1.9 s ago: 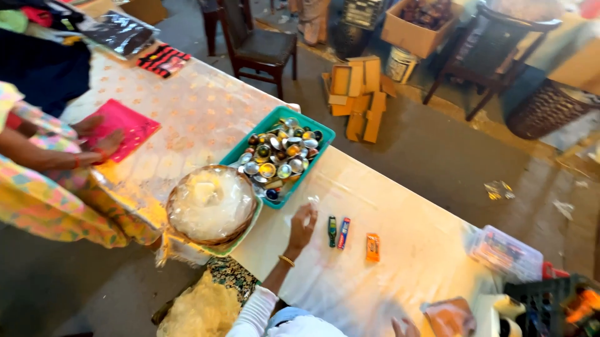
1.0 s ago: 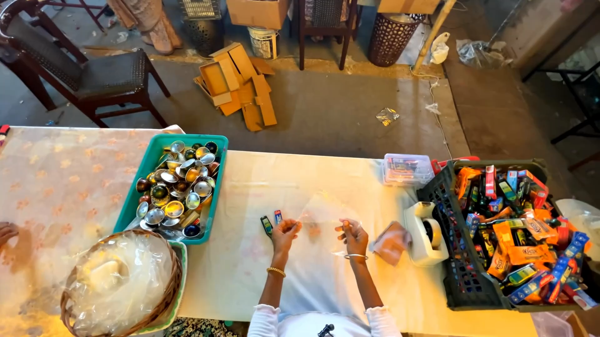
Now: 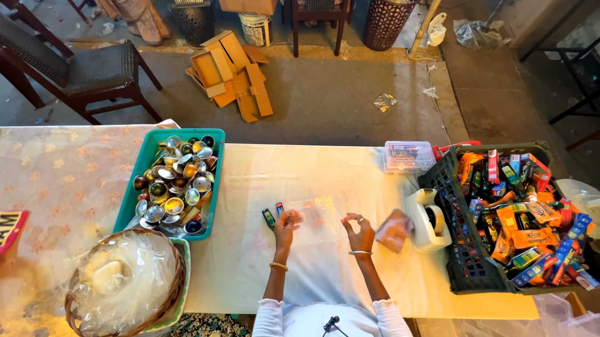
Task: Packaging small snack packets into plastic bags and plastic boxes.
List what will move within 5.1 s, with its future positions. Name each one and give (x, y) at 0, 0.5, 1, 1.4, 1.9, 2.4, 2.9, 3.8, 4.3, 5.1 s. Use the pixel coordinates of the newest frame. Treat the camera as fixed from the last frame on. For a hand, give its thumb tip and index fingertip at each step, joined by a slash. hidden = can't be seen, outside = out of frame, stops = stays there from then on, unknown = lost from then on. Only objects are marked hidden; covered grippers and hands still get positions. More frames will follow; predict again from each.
clear plastic bag: (314, 220) (317, 216) (316, 217) (315, 213) (320, 217) (319, 219) (322, 221) (321, 228) (300, 225) (248, 241)
left hand: (294, 212)/(298, 211) (294, 211)/(297, 211) (289, 214)/(292, 208) (288, 213)/(290, 205) (295, 216)/(294, 207) (299, 215)/(298, 206) (296, 212)/(303, 205) (310, 217)/(314, 207) (295, 217)/(309, 211) (225, 243)/(234, 232)
right hand: (344, 219)/(348, 217) (338, 222)/(343, 220) (340, 223)/(344, 222) (345, 219)/(331, 213) (339, 223)/(344, 226) (361, 218)/(332, 211) (362, 236)/(327, 214) (327, 229)/(322, 214) (304, 248)/(303, 219) (272, 229)/(266, 221)

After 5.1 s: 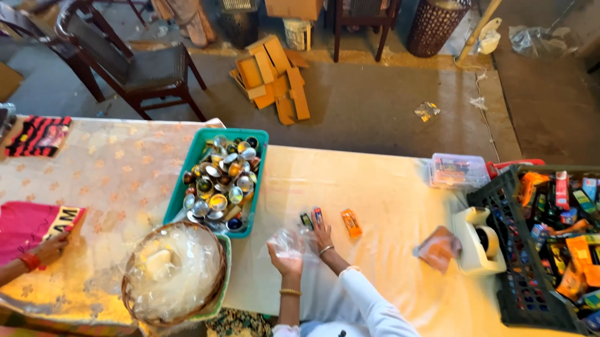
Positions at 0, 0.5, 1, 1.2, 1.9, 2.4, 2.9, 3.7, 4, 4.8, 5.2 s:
clear plastic bag: (289, 243) (302, 243) (331, 238) (335, 231) (338, 232) (360, 240) (375, 246) (369, 253) (353, 238) (353, 235) (363, 250)
blue and red snack packet: (319, 219) (368, 219) (384, 236) (383, 237) (403, 243) (387, 249) (390, 247) (370, 249) (346, 231) (342, 232) (362, 244)
dark green snack packet: (307, 222) (356, 219) (374, 242) (381, 245) (381, 245) (381, 245) (381, 245) (381, 245) (377, 242) (400, 239) (370, 256)
left hand: (267, 243)/(275, 233) (283, 231)/(294, 226) (312, 225)/(321, 220) (315, 223)/(323, 216) (317, 228)/(323, 221) (340, 236)/(343, 222) (349, 245)/(359, 227) (357, 241)/(354, 241) (336, 233)/(334, 233) (326, 235)/(329, 236) (345, 239)/(346, 240)
right hand: (310, 233)/(305, 224) (355, 232)/(350, 219) (375, 249)/(376, 234) (381, 251)/(382, 242) (415, 251)/(417, 243) (391, 254)/(398, 248) (390, 250)/(401, 242) (380, 253)/(396, 242) (375, 254)/(383, 245) (417, 240)/(408, 238) (392, 243)/(387, 242)

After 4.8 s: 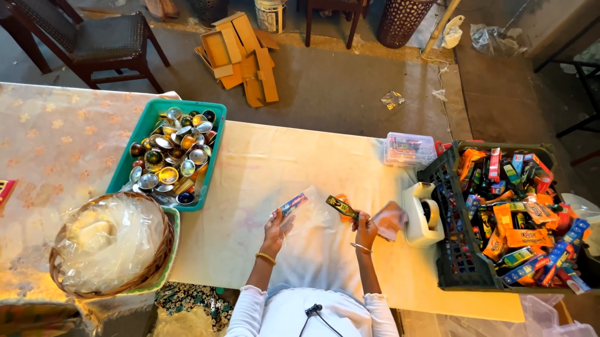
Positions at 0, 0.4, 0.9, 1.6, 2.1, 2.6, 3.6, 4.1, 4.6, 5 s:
clear plastic bag: (306, 210) (313, 222) (314, 221) (302, 208) (306, 213) (310, 218) (312, 222) (307, 216) (316, 219) (322, 220)
blue and red snack packet: (292, 204) (309, 214) (306, 213) (291, 204) (295, 207) (304, 210) (304, 213) (300, 208) (323, 205) (338, 211)
dark green snack packet: (343, 208) (315, 224) (311, 222) (294, 214) (297, 217) (302, 220) (306, 222) (303, 218) (320, 215) (324, 224)
orange snack packet: (344, 208) (344, 208) (344, 208) (343, 209) (334, 219) (322, 230) (307, 232) (307, 227) stops
left hand: (278, 209)/(283, 211) (296, 212)/(298, 214) (300, 218)/(298, 214) (288, 215)/(285, 211) (292, 217)/(289, 213) (296, 217)/(295, 212) (300, 222)/(297, 215) (297, 222)/(293, 214) (301, 218)/(312, 217) (293, 215)/(314, 225)
right hand: (362, 211)/(355, 210) (340, 215)/(336, 214) (328, 227)/(329, 222) (340, 216)/(352, 211) (341, 210)/(339, 209) (335, 225)/(330, 221) (337, 219)/(334, 217) (330, 228)/(332, 227) (323, 226)/(334, 196) (320, 216)/(324, 208)

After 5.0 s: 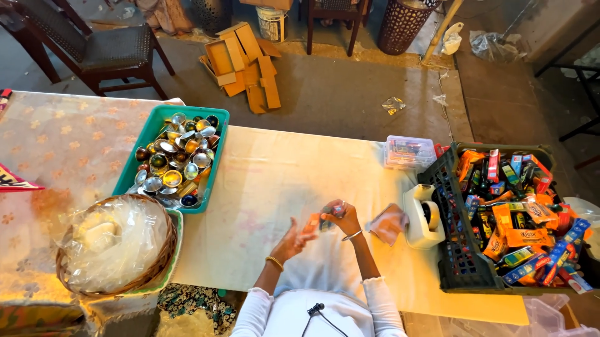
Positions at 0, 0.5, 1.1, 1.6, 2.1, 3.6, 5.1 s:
clear plastic bag: (323, 219) (320, 219) (318, 220) (318, 221) (317, 222) (318, 219) (312, 211)
blue and red snack packet: (338, 211) (336, 217) (329, 223) (330, 223) (327, 225) hidden (322, 209)
dark green snack packet: (325, 222) (324, 223) (320, 222) (320, 223) (319, 225) hidden (315, 208)
orange snack packet: (311, 225) (311, 221) (307, 222) (307, 222) (307, 224) hidden (304, 208)
left hand: (295, 215)/(316, 225) (315, 219)/(317, 212) (305, 211)/(308, 210) (302, 213)/(306, 209) (300, 214)/(304, 210) (301, 215)/(304, 214) (329, 248)/(325, 226)
right hand: (322, 216)/(325, 208) (322, 217)/(327, 212) (332, 217)/(334, 210) (335, 216)/(336, 214) (338, 216)/(335, 213) (336, 223)/(339, 220) (457, 336)/outside

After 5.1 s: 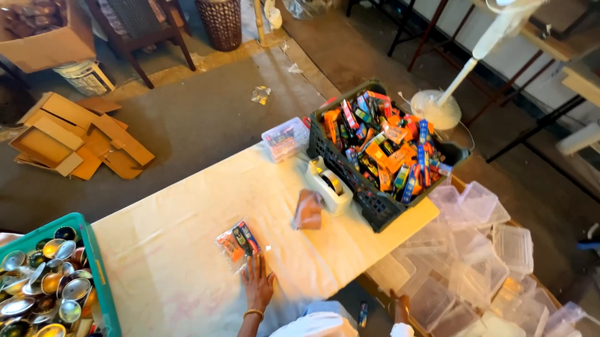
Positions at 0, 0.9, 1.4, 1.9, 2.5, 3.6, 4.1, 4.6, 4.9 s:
clear plastic bag: (241, 245) (245, 244) (247, 242) hidden hidden (250, 238) (255, 235) (282, 218) (285, 205)
blue and red snack packet: (249, 238) (255, 238) (257, 237) hidden hidden (259, 231) (264, 229) (289, 208) (290, 194)
dark green snack packet: (242, 242) (246, 241) (249, 240) hidden hidden (253, 236) (256, 234) (284, 214) (285, 202)
orange snack packet: (231, 247) (235, 246) (237, 244) hidden hidden (241, 240) (245, 238) (276, 224) (277, 214)
clear hinged plastic box: hidden hidden (442, 248) (258, 239) (239, 249) (198, 268) (202, 267) (223, 250) (248, 238)
left hand: (274, 271)/(260, 253) (276, 277)/(263, 256) (278, 274)/(266, 254) (257, 255)/(254, 232) (239, 259)/(240, 240) (213, 271)/(215, 265) (223, 275)/(225, 270) (244, 266)/(248, 267) (263, 257)/(276, 271)

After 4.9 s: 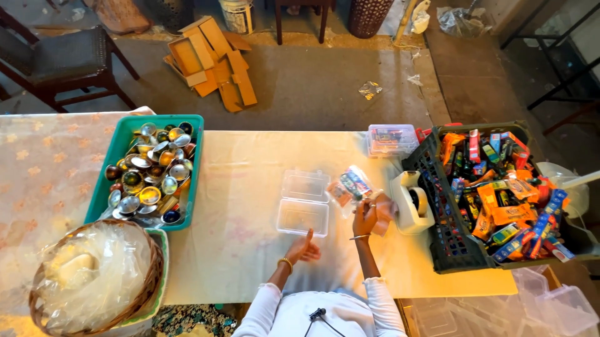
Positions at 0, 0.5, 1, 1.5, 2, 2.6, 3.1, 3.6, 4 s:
clear plastic bag: (351, 189) (307, 209) (306, 213) (307, 216) stops
blue and red snack packet: (359, 181) (309, 197) (307, 203) (311, 207) (308, 207) (307, 210) stops
dark green snack packet: (352, 186) (305, 206) (306, 211) (309, 215) stops
orange snack packet: (339, 195) (303, 219) (302, 223) stops
left hand: (312, 229)/(318, 246) (282, 227)/(274, 218) (285, 220)/(280, 204) (294, 219)/(303, 203) (292, 223)/(301, 204) (294, 223)/(300, 205) (293, 222)/(301, 205) (297, 227)/(301, 207) (294, 220)/(302, 205)
right hand: (362, 201)/(363, 200) (327, 207)/(326, 207) (324, 213)/(324, 215) (322, 212)/(325, 214) (314, 225)/(314, 203) (317, 228)/(310, 205) (313, 226)/(313, 206) (317, 231)/(313, 207) (317, 222)/(325, 204)

